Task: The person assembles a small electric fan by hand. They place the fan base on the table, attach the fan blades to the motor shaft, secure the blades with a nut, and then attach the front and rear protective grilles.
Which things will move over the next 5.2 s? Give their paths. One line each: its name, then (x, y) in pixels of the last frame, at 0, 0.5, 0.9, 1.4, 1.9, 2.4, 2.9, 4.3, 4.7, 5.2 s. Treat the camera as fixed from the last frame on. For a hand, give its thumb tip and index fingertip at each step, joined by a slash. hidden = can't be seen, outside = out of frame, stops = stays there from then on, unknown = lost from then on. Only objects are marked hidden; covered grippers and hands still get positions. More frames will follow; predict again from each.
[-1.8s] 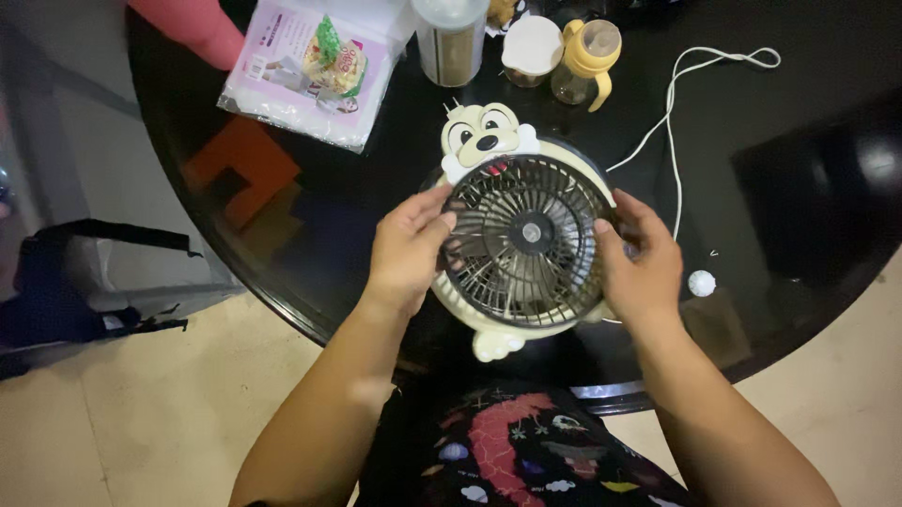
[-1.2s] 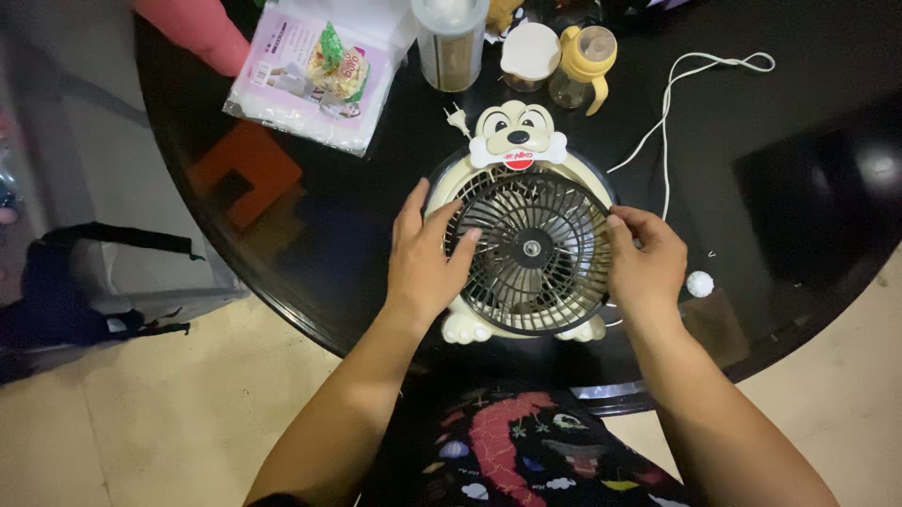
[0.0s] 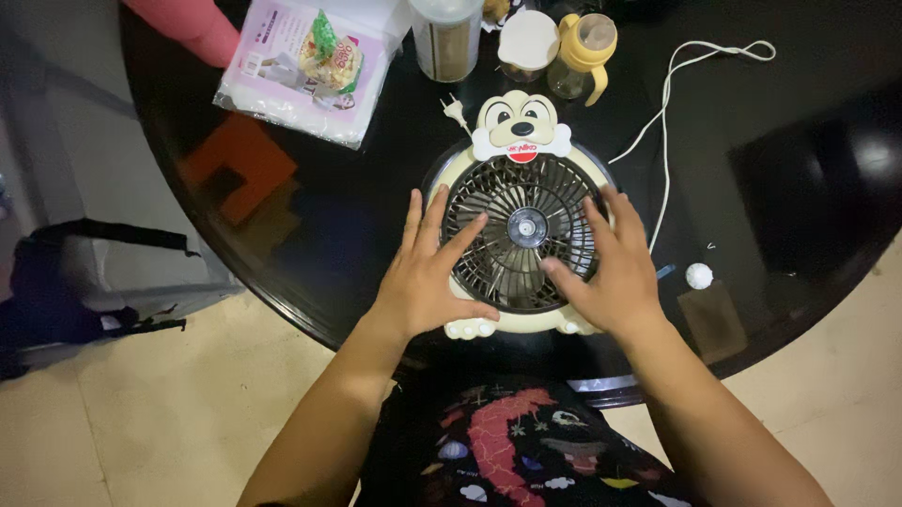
cream dog-shaped fan body: (523, 232) (523, 232) (523, 232) (523, 232) (523, 232) (504, 230) (503, 231) (501, 223) (499, 221) (504, 227)
round black fan grille: (524, 231) (523, 231) (520, 231) (512, 231) (515, 221) (500, 219) (501, 223) (498, 216) (498, 215) (503, 208)
left hand: (491, 325)/(484, 218) (497, 286)/(482, 221) (506, 275)/(487, 217) (517, 267)/(508, 200) (489, 258)/(464, 194) (484, 244)/(433, 188) (503, 265)/(458, 187) (481, 238)/(448, 183) (476, 234)/(442, 184) (476, 249)/(448, 189)
right hand: (547, 264)/(587, 200) (535, 289)/(555, 215) (534, 285)/(551, 213) (522, 276)/(543, 210) (582, 253)/(618, 207) (568, 235)/(601, 190) (552, 224)/(593, 175) (545, 253)/(561, 203) (589, 232)/(576, 222) (684, 243)/(678, 232)

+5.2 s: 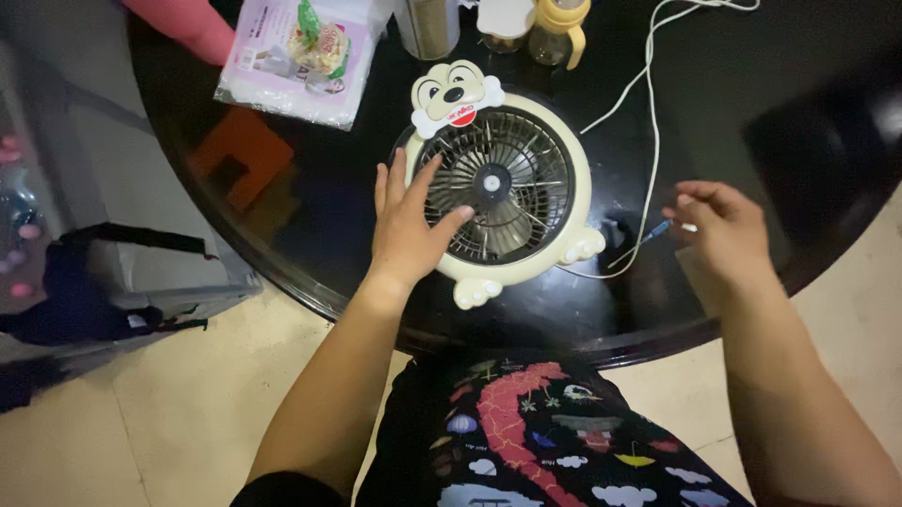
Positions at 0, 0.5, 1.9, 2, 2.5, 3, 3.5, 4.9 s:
small white plastic retainer: hidden hidden (665, 224) (665, 224) (665, 224) (672, 279) (847, 390) (891, 312)
left hand: (467, 218)/(435, 160) (460, 195)/(433, 150) (585, 424)/(575, 384) (592, 410)/(575, 382) (604, 289)/(588, 271) (602, 282)/(595, 282) (706, 406)/(703, 390) (702, 315)/(696, 274)
right hand: (682, 200)/(676, 190) (688, 347)/(678, 341) (738, 492)/(739, 506) (737, 475)/(737, 489) (706, 442)/(700, 457) (725, 451)/(712, 465) (813, 460)/(810, 443) (690, 286)/(662, 283)

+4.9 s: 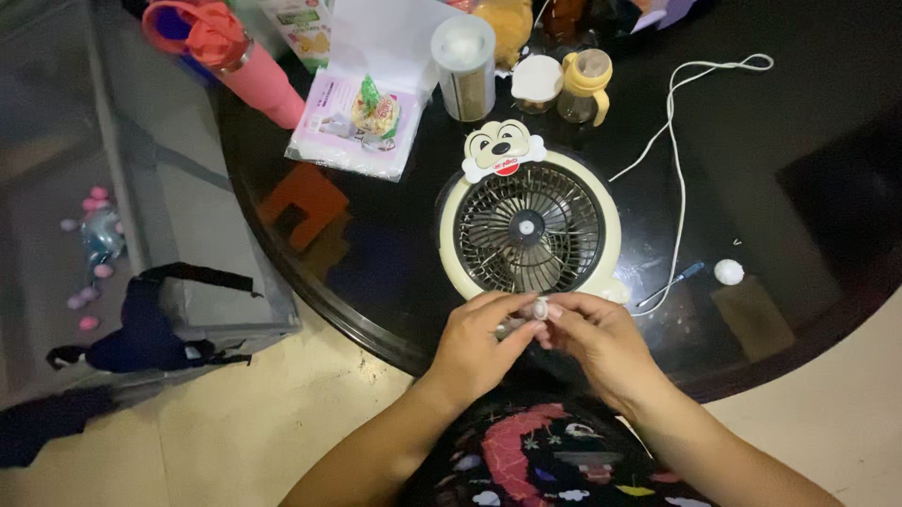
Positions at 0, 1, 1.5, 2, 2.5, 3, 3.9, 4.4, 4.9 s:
small white plastic retainer: (540, 308) (528, 255) (494, 211) (484, 216) (483, 213) (486, 205) (477, 176) (476, 175) (482, 194)
left hand: (536, 330)/(535, 296) (514, 297)/(514, 261) (499, 276)/(484, 217) (494, 279)/(483, 217) (487, 280)/(484, 215) (480, 280)/(474, 206) (508, 249)/(503, 232) (509, 246)/(505, 236) (508, 249)/(500, 241)
right hand: (552, 309)/(537, 307) (556, 278)/(550, 272) (530, 234)/(526, 218) (527, 233)/(520, 221) (523, 240)/(515, 224) (526, 242)/(520, 227) stops

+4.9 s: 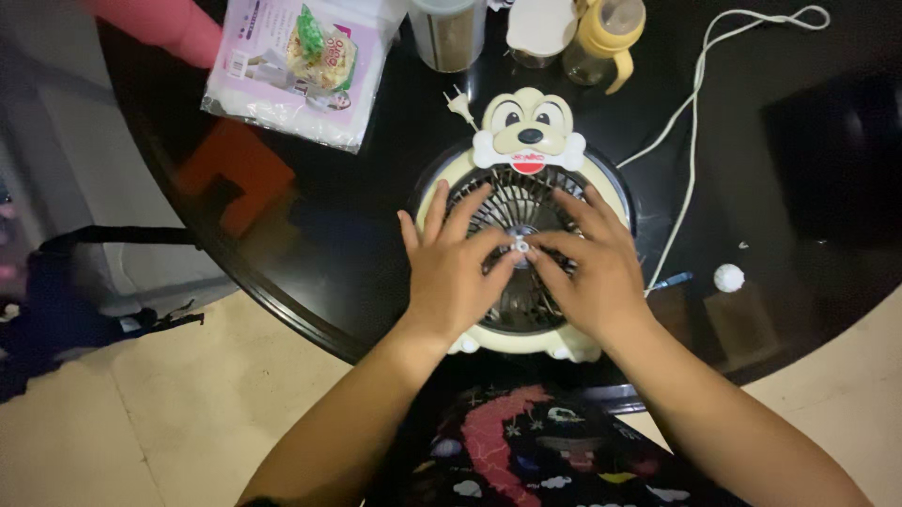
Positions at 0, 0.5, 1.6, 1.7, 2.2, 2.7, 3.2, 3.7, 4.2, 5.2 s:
tiny metal screw: hidden hidden (737, 235) (737, 236) (684, 236) (616, 236) (527, 235) (520, 239) stops
right hand: (534, 259)/(534, 237) (591, 254)/(595, 230) (739, 242)/(753, 238) (739, 244)/(744, 238) (752, 239)/(758, 244) (699, 261)/(701, 244) (537, 250)/(535, 235) (528, 253)/(520, 240) (538, 254)/(538, 231) (529, 245)/(533, 232)

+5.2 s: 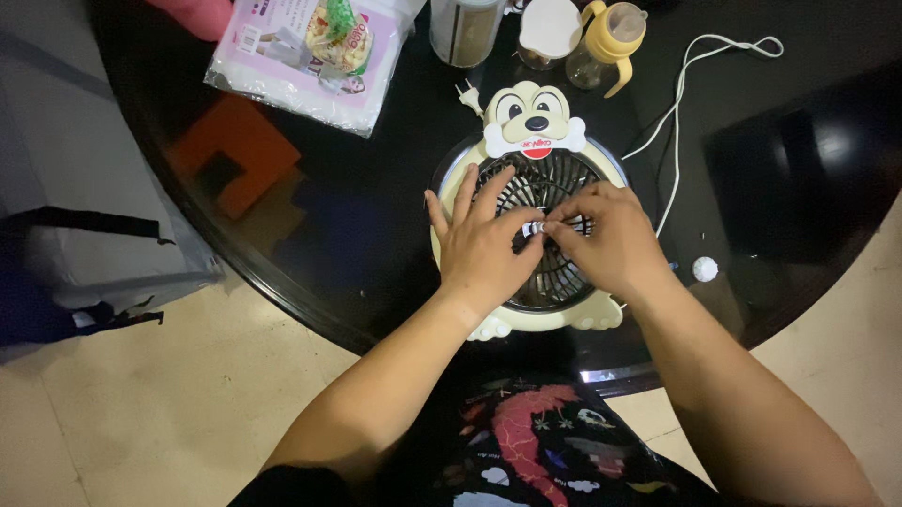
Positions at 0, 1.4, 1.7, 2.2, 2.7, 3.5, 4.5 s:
small blue screwdriver: (672, 266) (644, 288) (713, 266) (623, 235) (597, 228) (591, 222) (574, 222)
right hand: (552, 231)/(555, 220) (659, 299)/(668, 290) (728, 278)/(736, 269) (633, 246)/(636, 229) (604, 239)/(607, 225) (602, 226)/(605, 212) (579, 227)/(582, 207)

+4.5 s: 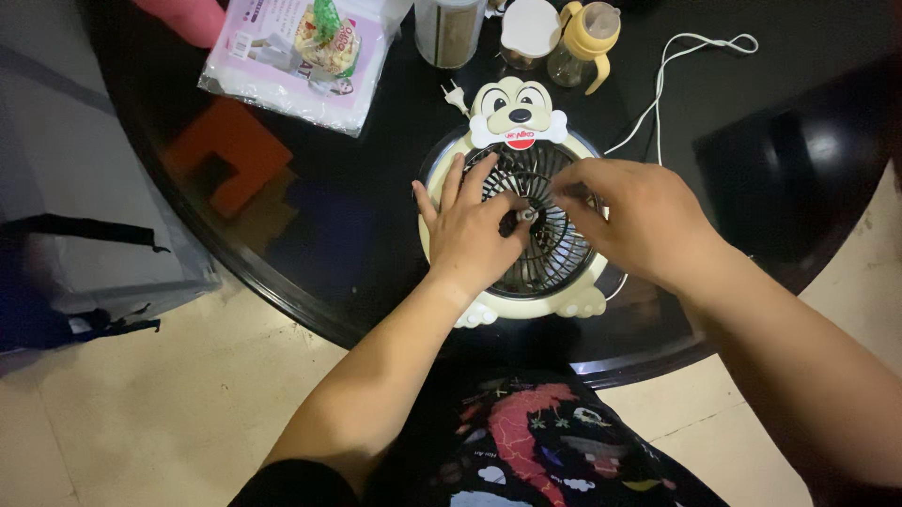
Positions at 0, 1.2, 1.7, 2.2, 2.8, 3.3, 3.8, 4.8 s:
small blue screwdriver: (552, 200) (552, 199) (544, 206) (543, 206) (543, 200) (540, 208) (532, 211) (546, 212)
right hand: (559, 206)/(561, 187) (564, 201)/(573, 180) (558, 215)/(569, 200) (558, 224)/(586, 201) (559, 198)/(580, 183) (562, 230)/(594, 216) (568, 215)/(571, 196) (596, 230)/(604, 211)

